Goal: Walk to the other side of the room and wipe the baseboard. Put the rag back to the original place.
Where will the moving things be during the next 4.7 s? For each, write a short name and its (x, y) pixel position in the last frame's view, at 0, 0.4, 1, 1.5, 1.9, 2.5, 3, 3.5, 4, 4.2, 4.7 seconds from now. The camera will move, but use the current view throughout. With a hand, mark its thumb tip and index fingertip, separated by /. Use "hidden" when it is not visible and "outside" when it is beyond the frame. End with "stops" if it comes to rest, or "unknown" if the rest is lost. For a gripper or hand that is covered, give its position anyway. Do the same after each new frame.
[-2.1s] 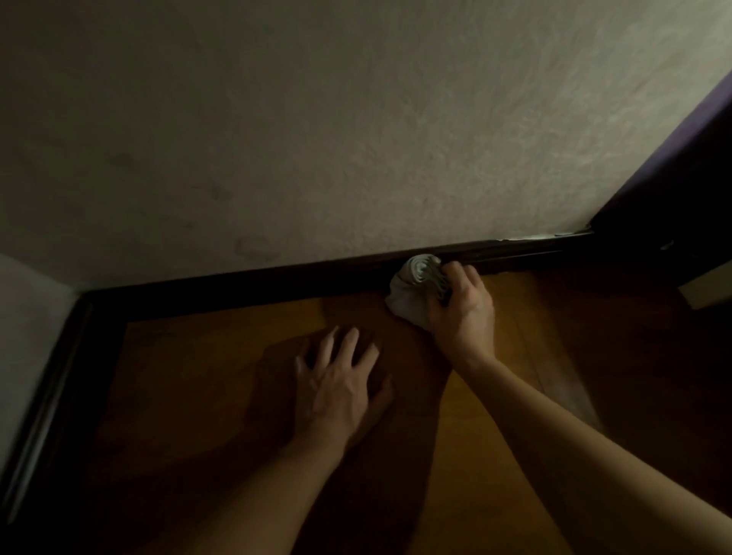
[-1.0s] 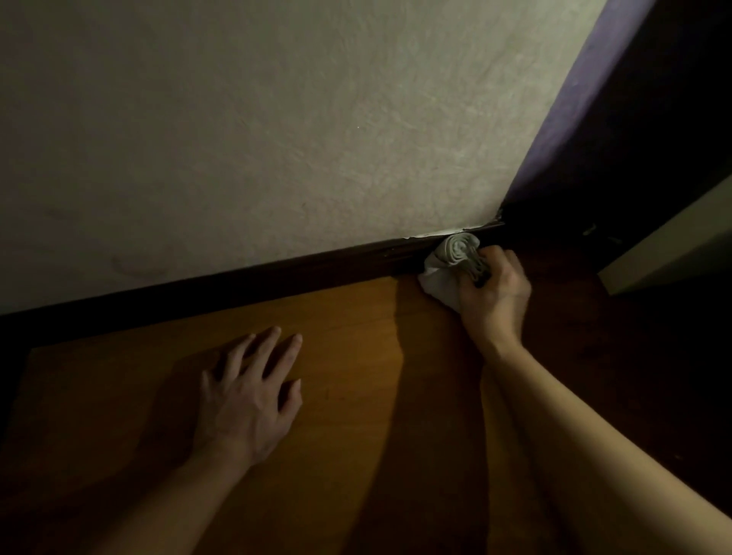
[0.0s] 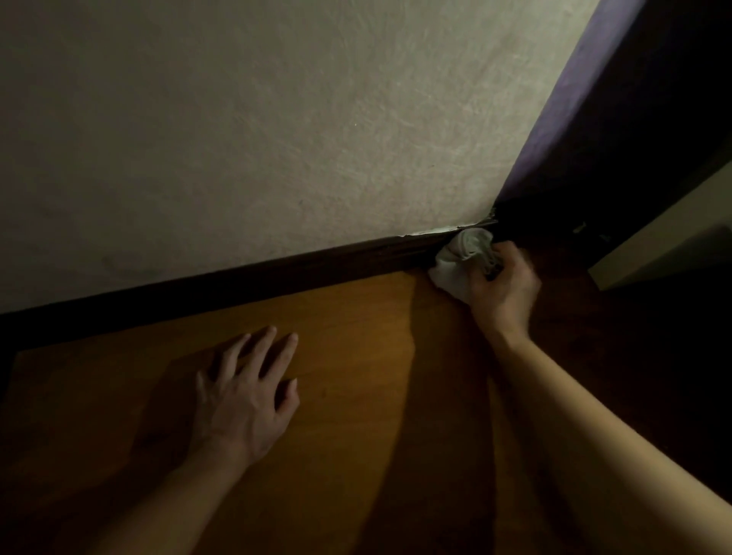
grey rag: (461, 263) (485, 257) (420, 270) (450, 263) (507, 256) (403, 230) hidden hidden hidden hidden hidden
left hand: (299, 381)/(295, 330) (300, 382)/(297, 331) (300, 380)/(298, 331) (300, 379)/(296, 330) (302, 374)/(297, 321) (285, 295)/(258, 219) unknown
right hand: (477, 263)/(481, 258) (502, 259)/(508, 256) (431, 268)/(440, 262) (463, 262)/(467, 260) (521, 258)/(528, 256) (411, 221)/(420, 223) unknown

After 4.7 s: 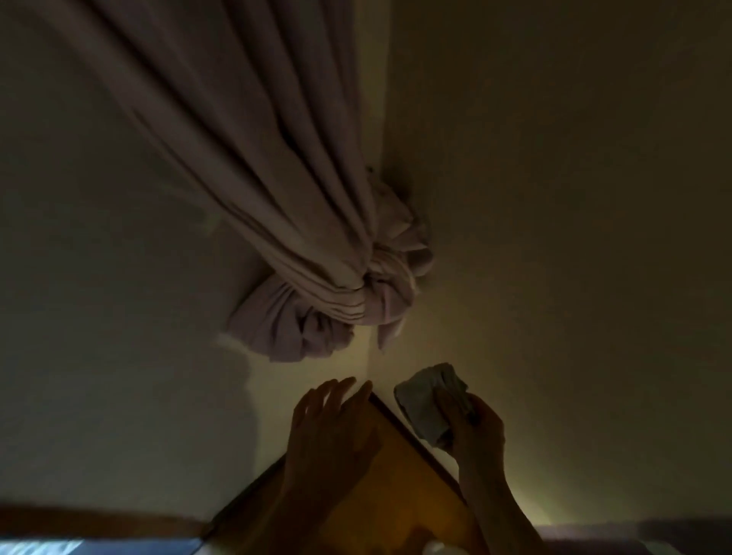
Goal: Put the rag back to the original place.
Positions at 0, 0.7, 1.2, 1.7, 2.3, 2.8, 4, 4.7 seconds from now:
grey rag: (431, 402) (293, 479) outside hidden hidden hidden hidden hidden
left hand: (376, 432)/(363, 396) outside outside unknown
right hand: (439, 400)/(439, 410) (291, 473)/(295, 473) outside unknown

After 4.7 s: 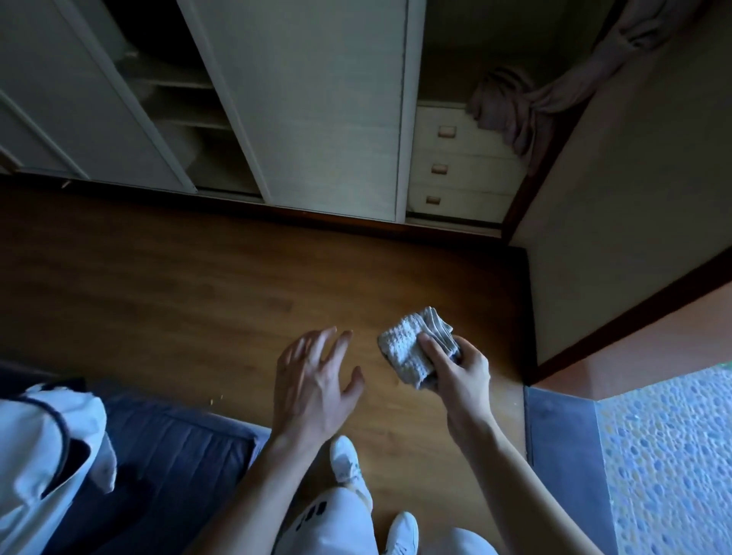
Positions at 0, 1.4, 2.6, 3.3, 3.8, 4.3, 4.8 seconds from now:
grey rag: (415, 347) (234, 125) (39, 111) outside outside outside outside
left hand: (354, 373)/(344, 341) (212, 154)/(199, 156) (23, 142)/(11, 148) outside outside outside outside
right hand: (420, 338)/(425, 350) (234, 119)/(238, 124) (22, 94)/(47, 111) outside outside outside outside

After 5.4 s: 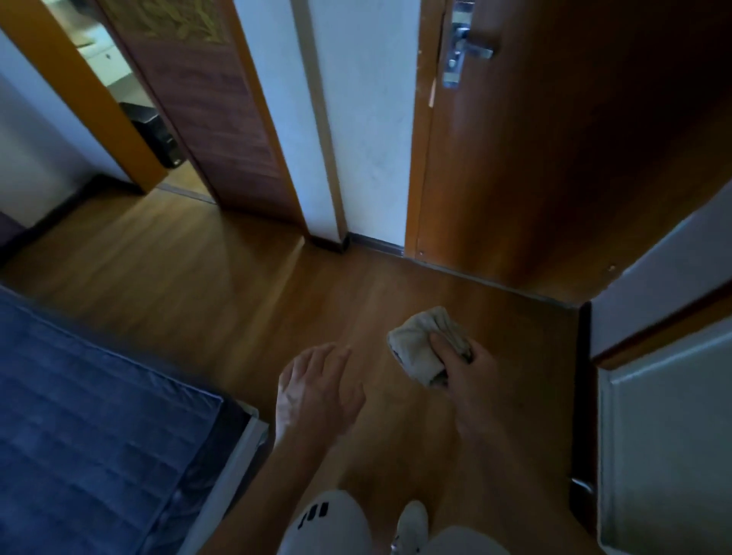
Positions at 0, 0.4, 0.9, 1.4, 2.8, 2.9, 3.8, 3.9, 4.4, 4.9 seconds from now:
grey rag: (426, 346) (357, 273) (269, 186) (218, 144) (46, 116) (40, 117) outside outside outside outside
left hand: (360, 386)/(347, 356) (313, 311)/(300, 285) (236, 218)/(227, 207) (195, 172)/(183, 170) (41, 141)/(25, 142) (30, 138)/(17, 140) outside outside outside outside
right hand: (432, 335)/(436, 333) (360, 264)/(364, 266) (268, 182)/(273, 178) (217, 140)/(219, 137) (44, 111)/(46, 112) (38, 111)/(42, 113) outside outside outside outside

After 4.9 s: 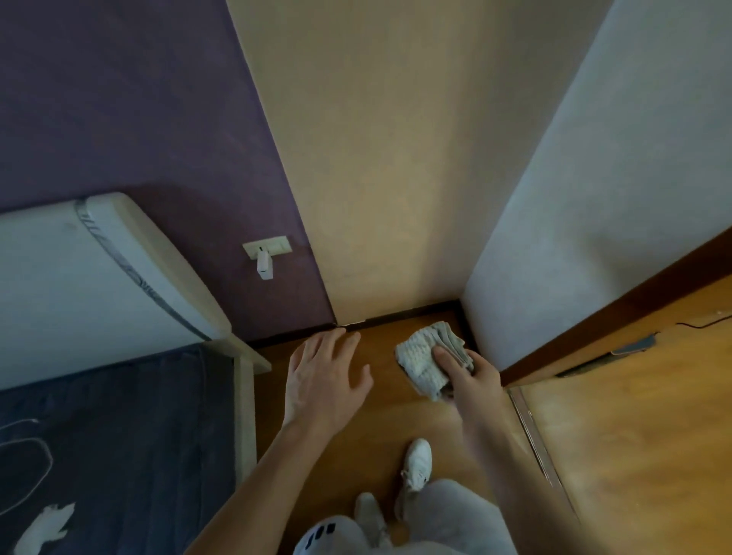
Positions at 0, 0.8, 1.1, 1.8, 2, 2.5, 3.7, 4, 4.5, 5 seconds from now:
grey rag: (431, 358) (445, 292) (436, 318) (424, 352) (422, 349) (421, 352) (417, 355) (418, 353) (417, 366) (417, 362)
left hand: (364, 365)/(353, 338) (378, 299)/(371, 280) (397, 316)/(395, 302) (416, 359)/(421, 347) (417, 359)/(420, 346) (416, 361)/(417, 351) (409, 350)/(413, 342) (410, 349)/(411, 345) (410, 367)/(416, 358) (412, 371)/(418, 354)
right hand: (435, 351)/(436, 349) (450, 290)/(453, 285) (440, 315)/(443, 313) (424, 349)/(425, 349) (429, 349)/(425, 348) (421, 356)/(424, 349) (428, 355)/(430, 346) (432, 353)/(432, 349) (424, 371)/(426, 369) (421, 370)/(424, 353)

